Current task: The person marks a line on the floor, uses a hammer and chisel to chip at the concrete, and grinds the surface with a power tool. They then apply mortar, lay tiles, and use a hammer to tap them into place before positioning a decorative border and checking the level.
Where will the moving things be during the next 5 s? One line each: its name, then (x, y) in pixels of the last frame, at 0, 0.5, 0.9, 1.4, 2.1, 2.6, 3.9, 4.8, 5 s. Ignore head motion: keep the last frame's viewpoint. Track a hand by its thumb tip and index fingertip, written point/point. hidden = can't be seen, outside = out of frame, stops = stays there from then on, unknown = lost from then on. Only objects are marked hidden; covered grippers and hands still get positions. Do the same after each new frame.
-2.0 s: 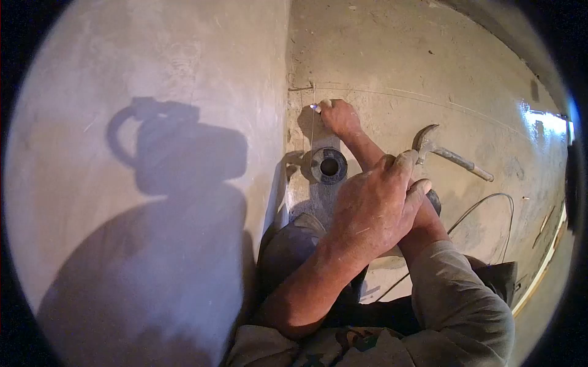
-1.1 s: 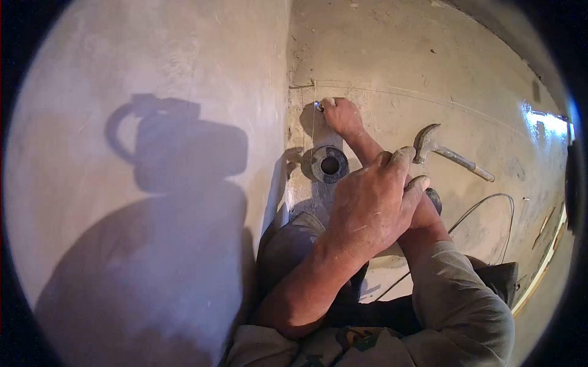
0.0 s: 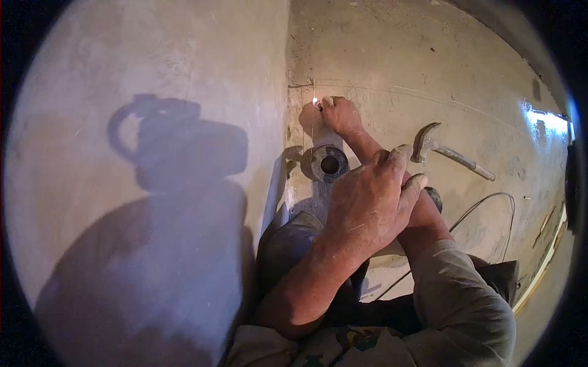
small orange lighter: (320, 106) (319, 106) (320, 107) (319, 107) (318, 108) (360, 110) hidden (476, 145) hidden
left hand: (418, 179)/(401, 155) (417, 179)/(401, 157) (419, 182)/(402, 161) (419, 179)/(403, 158) (417, 179)/(402, 156) (420, 183)/(406, 158) (375, 165)/(357, 154) (347, 187)/(332, 158) (347, 183)/(335, 155)
right hand: (320, 108)/(326, 105) (325, 101)/(331, 108) (325, 106)/(329, 106) (324, 107)/(328, 105) (323, 102)/(330, 109) (357, 110)/(356, 115) (404, 179)/(397, 168) (474, 151)/(476, 145) (461, 158)/(464, 150)

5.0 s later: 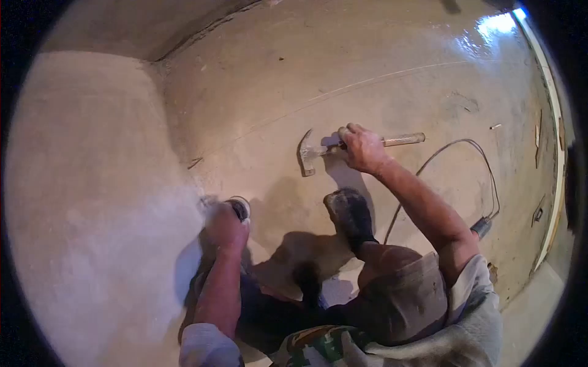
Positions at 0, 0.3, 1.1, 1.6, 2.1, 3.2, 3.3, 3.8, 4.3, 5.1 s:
round spool of string: (237, 208) (237, 209) (240, 236) outside hidden outside outside outside outside (415, 347)
claw hammer: (354, 144) (350, 147) (377, 205) outside outside outside outside outside outside (409, 356)
left hand: (247, 222)/(227, 206) (251, 222)/(227, 205) (268, 249)/(231, 222) outside unknown
right hand: (345, 149)/(346, 138) (351, 147)/(348, 140) (400, 219)/(398, 213) outside outside outside outside outside outside (402, 354)/(401, 355)

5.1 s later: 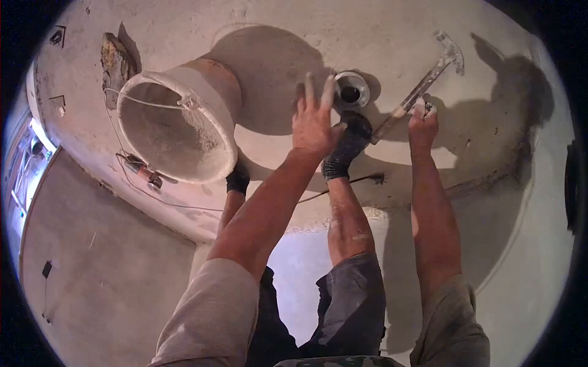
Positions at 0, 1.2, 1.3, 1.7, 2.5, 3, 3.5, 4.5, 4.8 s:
small orange lighter: (427, 109) (415, 124) stops
red corded angle grinder: (142, 171) (142, 171) (142, 171) (142, 171) (136, 228) (130, 322) (143, 352) (132, 344) (125, 357)
left hand: (342, 123)/(330, 80) (143, 247)/(143, 241) (151, 257)/(153, 253) (211, 277)/(219, 275) (154, 270)/(163, 260) (131, 328)/(125, 320) (143, 355)/(140, 346) (134, 342)/(135, 341) (136, 344)/(132, 343)
right hand: (413, 104)/(421, 104) (135, 231)/(139, 221) (117, 227)/(119, 219) (126, 188)/(123, 182) (134, 247)/(132, 232) (136, 344)/(132, 328) (112, 348)/(107, 344) (126, 348)/(129, 345) outside/(104, 366)

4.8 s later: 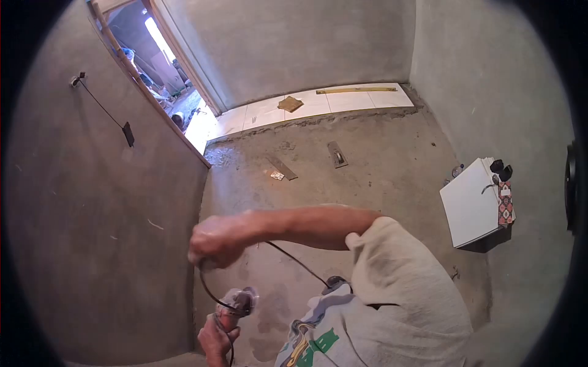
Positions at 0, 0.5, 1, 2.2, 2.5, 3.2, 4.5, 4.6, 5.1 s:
red corded angle grinder: (229, 317) (195, 314) (244, 325) (260, 289) (214, 291) (274, 243) (214, 185) (207, 184) (229, 162)
left hand: (237, 332)/(214, 325) (210, 317)/(190, 314) (248, 336)/(229, 322) (261, 304)/(237, 293) (223, 290)/(205, 298) (275, 253)/(258, 236) (210, 185)/(201, 183) (208, 183)/(198, 186) (231, 153)/(229, 164)
right hand: (211, 265)/(211, 258) (258, 312)/(267, 315) (193, 286)/(186, 278) (234, 261)/(239, 259) (287, 256)/(294, 258) (248, 224)/(257, 226) (250, 184)/(252, 186) (253, 184)/(257, 187) (217, 155)/(220, 157)

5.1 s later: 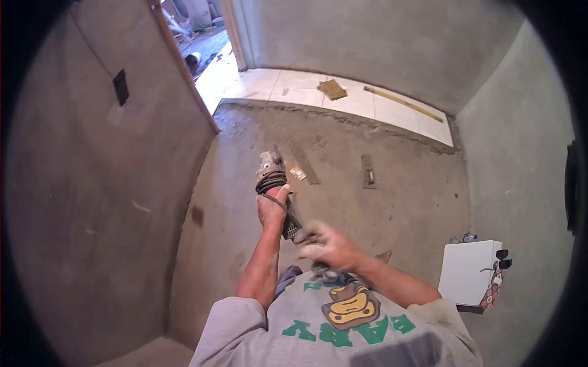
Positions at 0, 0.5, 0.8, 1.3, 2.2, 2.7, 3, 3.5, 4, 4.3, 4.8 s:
red corded angle grinder: (275, 192) (320, 152) (338, 119) (358, 72) (364, 90) (359, 96) stops
left hand: (287, 188)/(276, 196) (327, 143)/(328, 147) (330, 113)/(335, 119) (367, 62)/(362, 67) (327, 81)/(320, 85) (330, 101)/(325, 107) (327, 101)/(323, 107) (331, 99)/(327, 105) (331, 97)/(327, 103) (331, 95)/(327, 101) (329, 80)/(325, 86)
right hand: (303, 250)/(299, 240) (358, 182)/(348, 172) (375, 138)/(375, 124) (375, 73)/(371, 80) (360, 83)/(364, 86) (355, 93)/(361, 93) (353, 93)/(359, 92) (352, 94)/(359, 95) (352, 95)/(361, 95) (354, 93)/(364, 92) (368, 107)/(373, 111)

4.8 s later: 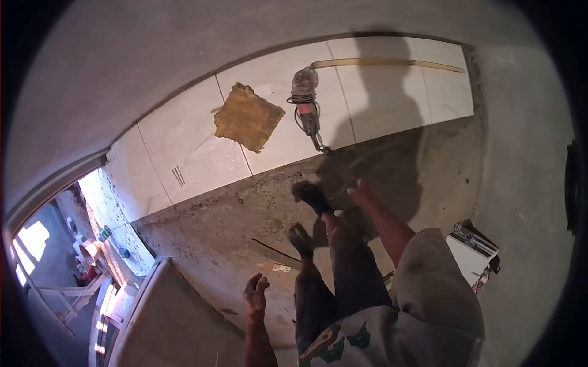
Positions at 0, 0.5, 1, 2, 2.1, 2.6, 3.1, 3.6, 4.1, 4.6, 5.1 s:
left hand: (262, 280)/(260, 276) (231, 309)/(229, 295) (264, 288)/(260, 289) (424, 296)/(417, 292) (425, 296)/(419, 292) (456, 301)/(453, 292) (345, 344)/(340, 343) (335, 361)/(333, 357) outside/(296, 365) (323, 366)/(326, 365) (328, 360)/(331, 357)
right hand: (348, 191)/(359, 181) (375, 305)/(380, 298) (391, 344)/(393, 338) (364, 351)/(358, 350) (358, 351)/(351, 350) (402, 344)/(399, 344) (430, 328)/(427, 327) (430, 327)/(430, 325) (376, 346)/(379, 344) (307, 358)/(311, 354) (297, 350)/(298, 341)

